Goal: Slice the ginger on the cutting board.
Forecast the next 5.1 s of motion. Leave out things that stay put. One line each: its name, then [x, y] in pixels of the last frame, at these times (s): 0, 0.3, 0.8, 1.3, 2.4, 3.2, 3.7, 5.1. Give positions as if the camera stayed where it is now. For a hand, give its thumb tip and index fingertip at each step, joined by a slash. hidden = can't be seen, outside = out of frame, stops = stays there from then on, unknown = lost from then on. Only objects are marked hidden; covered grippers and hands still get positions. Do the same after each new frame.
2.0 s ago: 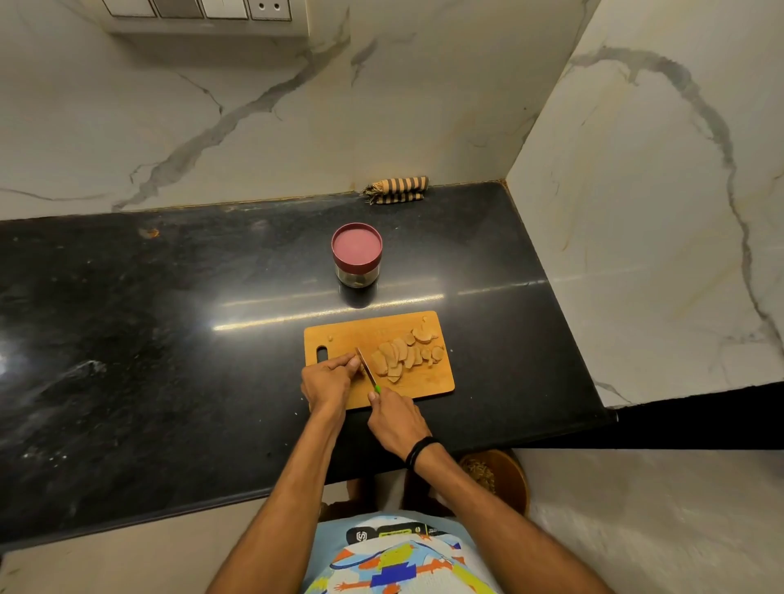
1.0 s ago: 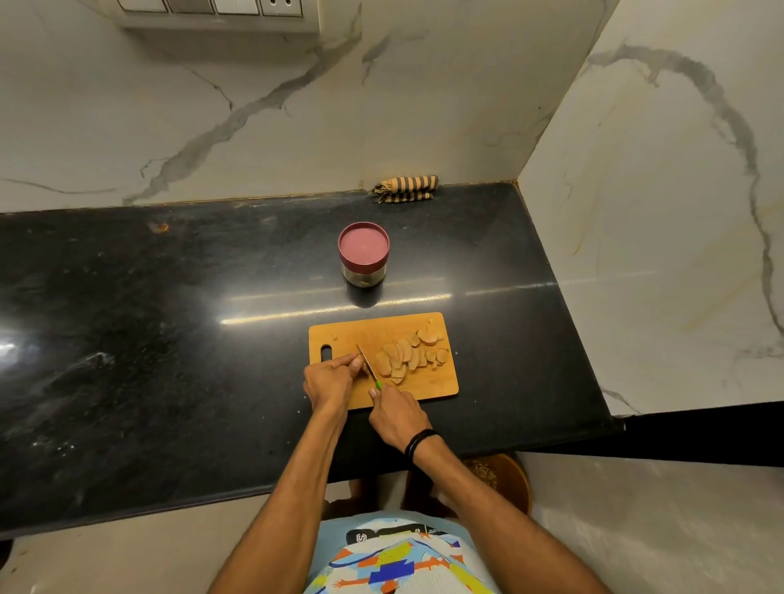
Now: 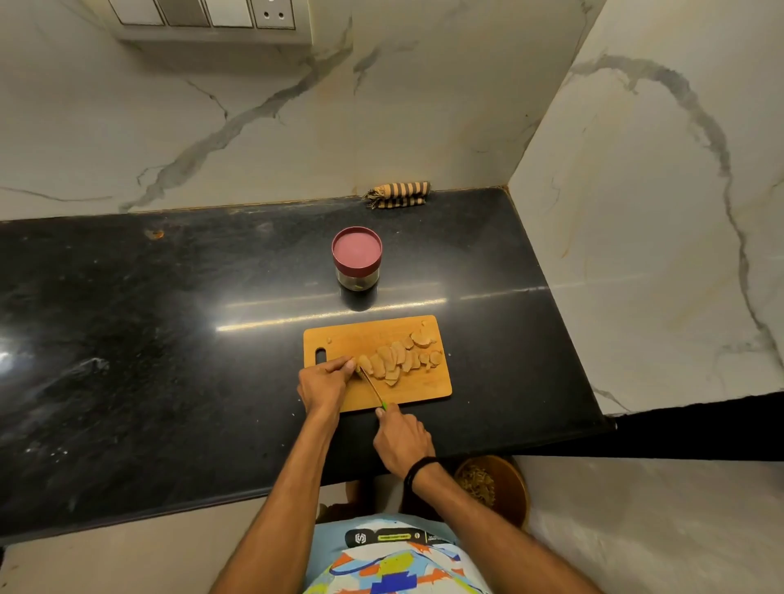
green-handled knife: [379, 397] [377, 398] [379, 394] [385, 384] [379, 379] [364, 386] [355, 384] [355, 388]
left hand: [353, 361]/[345, 357] [358, 360]/[346, 356] [346, 360]/[341, 357] [345, 362]/[336, 351] [360, 361]/[345, 365] [344, 370]/[333, 363] [344, 369]/[333, 360] [338, 364]/[349, 387]
right hand: [381, 410]/[387, 418] [380, 409]/[385, 416] [380, 404]/[386, 412] [385, 396]/[389, 404] [379, 391]/[382, 401] [363, 397]/[367, 409] [355, 395]/[360, 405] [358, 401]/[363, 409]

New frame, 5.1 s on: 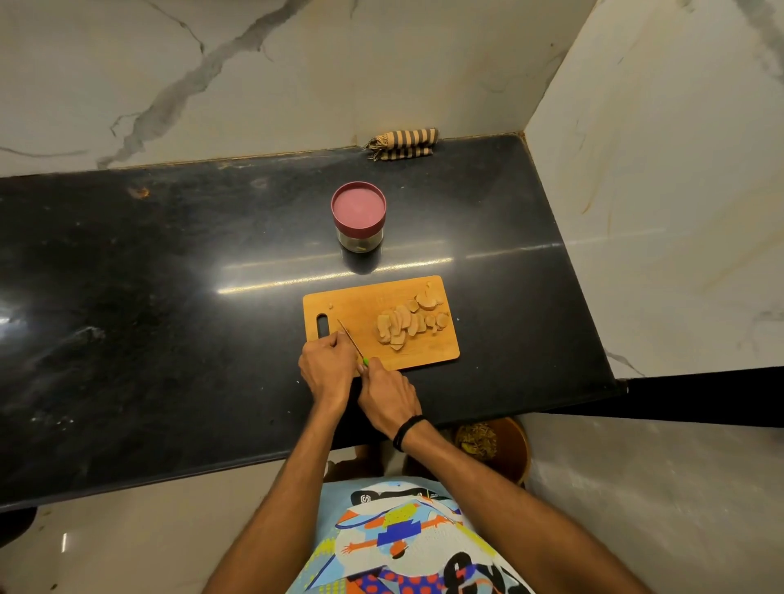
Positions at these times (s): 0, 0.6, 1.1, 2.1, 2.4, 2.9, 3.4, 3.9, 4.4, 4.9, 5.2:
green-handled knife: [360, 355] [361, 358] [356, 347] [390, 334] [389, 332] [388, 332] [384, 335] [385, 337] [389, 337] [387, 345] [400, 348]
piece of ginger: [344, 339] [342, 341] [348, 331] [359, 331] [355, 337] [347, 346] [348, 347] [343, 338] [356, 346] [349, 338] [351, 338]
left hand: [342, 331]/[354, 354] [337, 333]/[342, 346] [341, 338]/[344, 347] [366, 327]/[358, 332] [345, 315]/[347, 338] [313, 299]/[319, 307] [342, 348]/[347, 326] [353, 338]/[340, 332] [363, 349]/[352, 321] [351, 338]/[335, 314] [356, 350]/[345, 319]
right hand: [364, 369]/[369, 376] [365, 368]/[371, 377] [364, 359]/[371, 365] [386, 347]/[385, 366] [385, 347]/[385, 365] [385, 343]/[385, 361] [382, 346]/[381, 364] [381, 349]/[382, 366] [386, 349]/[386, 366] [390, 353]/[398, 362] [408, 355]/[420, 365]

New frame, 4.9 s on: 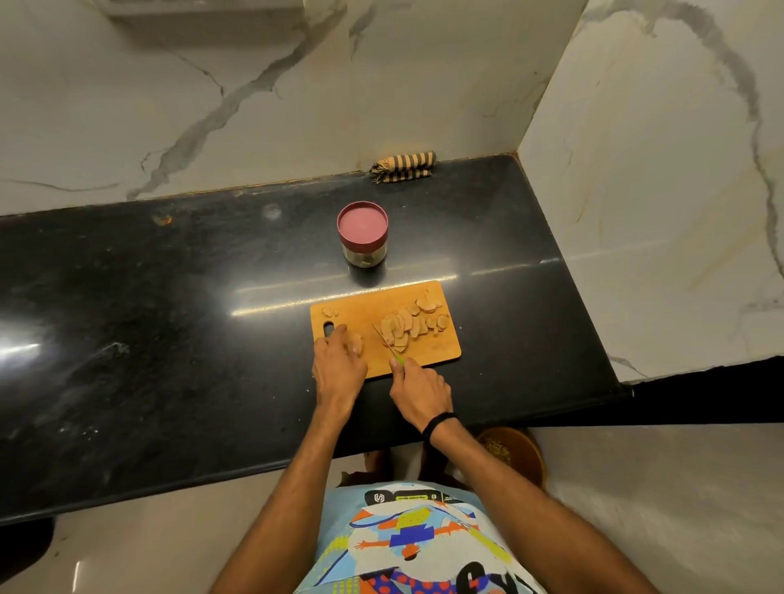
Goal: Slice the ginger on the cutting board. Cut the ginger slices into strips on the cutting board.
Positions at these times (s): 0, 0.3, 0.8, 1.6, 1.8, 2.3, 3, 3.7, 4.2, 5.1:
green-handled knife: [392, 353] [405, 355] [412, 349] [441, 340] [443, 334] [399, 360] [392, 361] [443, 341] [408, 352] [358, 350]
piece of ginger: [355, 345] [357, 346] [352, 351] [350, 354] [348, 352] [346, 353] [344, 353] [344, 353] [338, 356] [337, 347]
pile of ginger slices: [414, 325] [413, 324] [412, 328] [408, 330] [408, 330] [405, 330] [386, 326] stops
left hand: [358, 347]/[342, 325] [363, 359]/[352, 329] [355, 366]/[347, 335] [357, 364]/[343, 337] [357, 362]/[340, 335] [357, 363]/[340, 334] [357, 363]/[340, 334] [354, 363]/[340, 336] [349, 365]/[339, 341] [347, 355]/[335, 332]
right hand: [394, 360]/[403, 369] [412, 361]/[425, 372] [416, 350]/[428, 367] [441, 341]/[449, 352] [444, 339]/[451, 352] [406, 369]/[418, 381] [395, 371]/[403, 386] [440, 352]/[445, 360] [405, 360]/[407, 372] [359, 374]/[372, 342]

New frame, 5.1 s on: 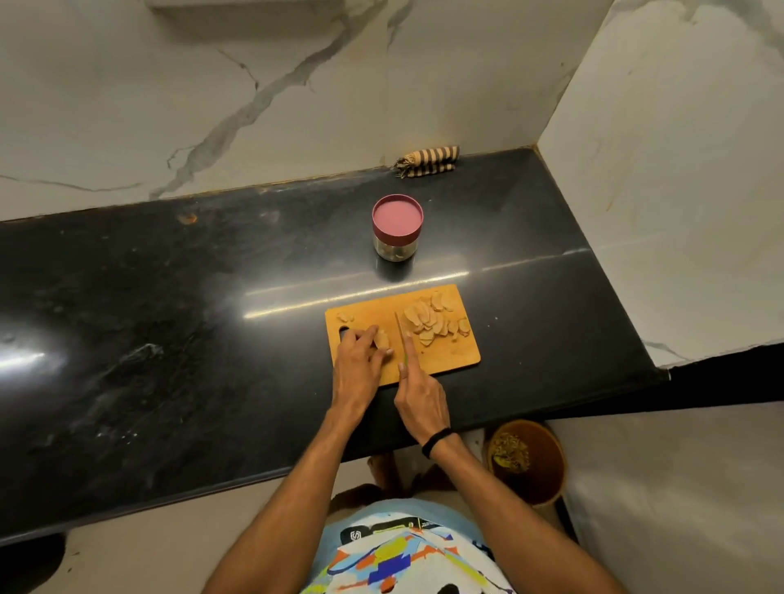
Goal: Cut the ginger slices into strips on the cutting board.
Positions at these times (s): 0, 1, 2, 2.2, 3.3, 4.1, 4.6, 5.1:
green-handled knife: [402, 342] [391, 346] [402, 358] [403, 356] [391, 349] [395, 360] [393, 347] [398, 357]
right hand: [404, 366]/[415, 333] [403, 379]/[402, 337] [415, 403]/[415, 359] [414, 394]/[414, 355] [404, 382]/[402, 343] [412, 416]/[408, 364] [411, 389]/[406, 345] [417, 407]/[412, 360]

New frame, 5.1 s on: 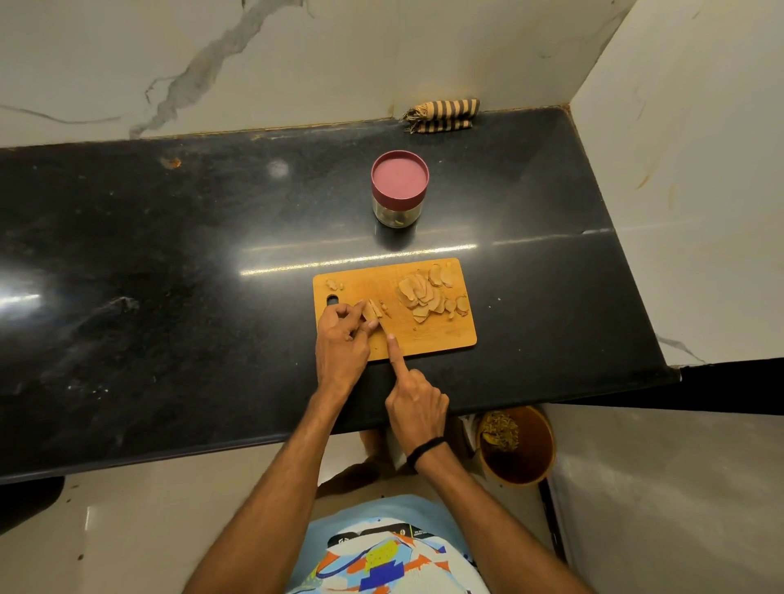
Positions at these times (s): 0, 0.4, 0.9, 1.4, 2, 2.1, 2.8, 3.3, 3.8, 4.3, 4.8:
green-handled knife: [387, 333] [387, 324] [376, 323] [376, 323] [376, 323] [372, 318] [384, 336] [394, 342] [387, 332] [377, 321] [376, 322]
right hand: [403, 387]/[402, 337] [403, 370]/[402, 324] [388, 363]/[388, 322] [387, 368]/[388, 324] [388, 380]/[387, 327] [385, 368]/[386, 318] [398, 392]/[398, 342] [402, 365]/[404, 336] [391, 358]/[397, 321] [384, 359]/[386, 321] [383, 364]/[385, 324]

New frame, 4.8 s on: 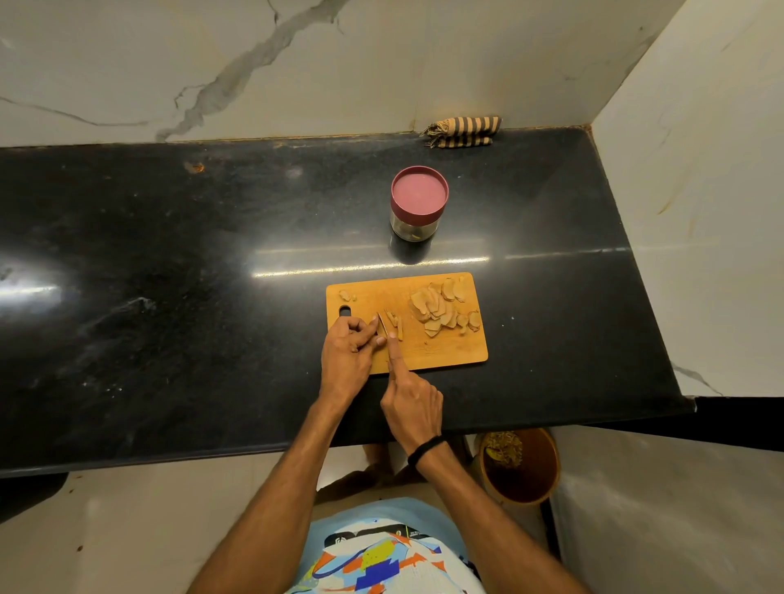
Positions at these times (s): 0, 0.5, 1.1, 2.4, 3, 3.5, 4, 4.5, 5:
green-handled knife: [388, 336] [385, 335] [390, 342] [396, 343] [385, 337] [383, 337] [391, 353] [399, 359] [398, 349]
right hand: [393, 378]/[397, 338] [398, 392]/[400, 339] [401, 407]/[404, 350] [402, 373]/[408, 339] [398, 380]/[399, 336] [396, 391]/[397, 337] [409, 416]/[406, 362] [414, 410]/[408, 361] [406, 370]/[407, 342]

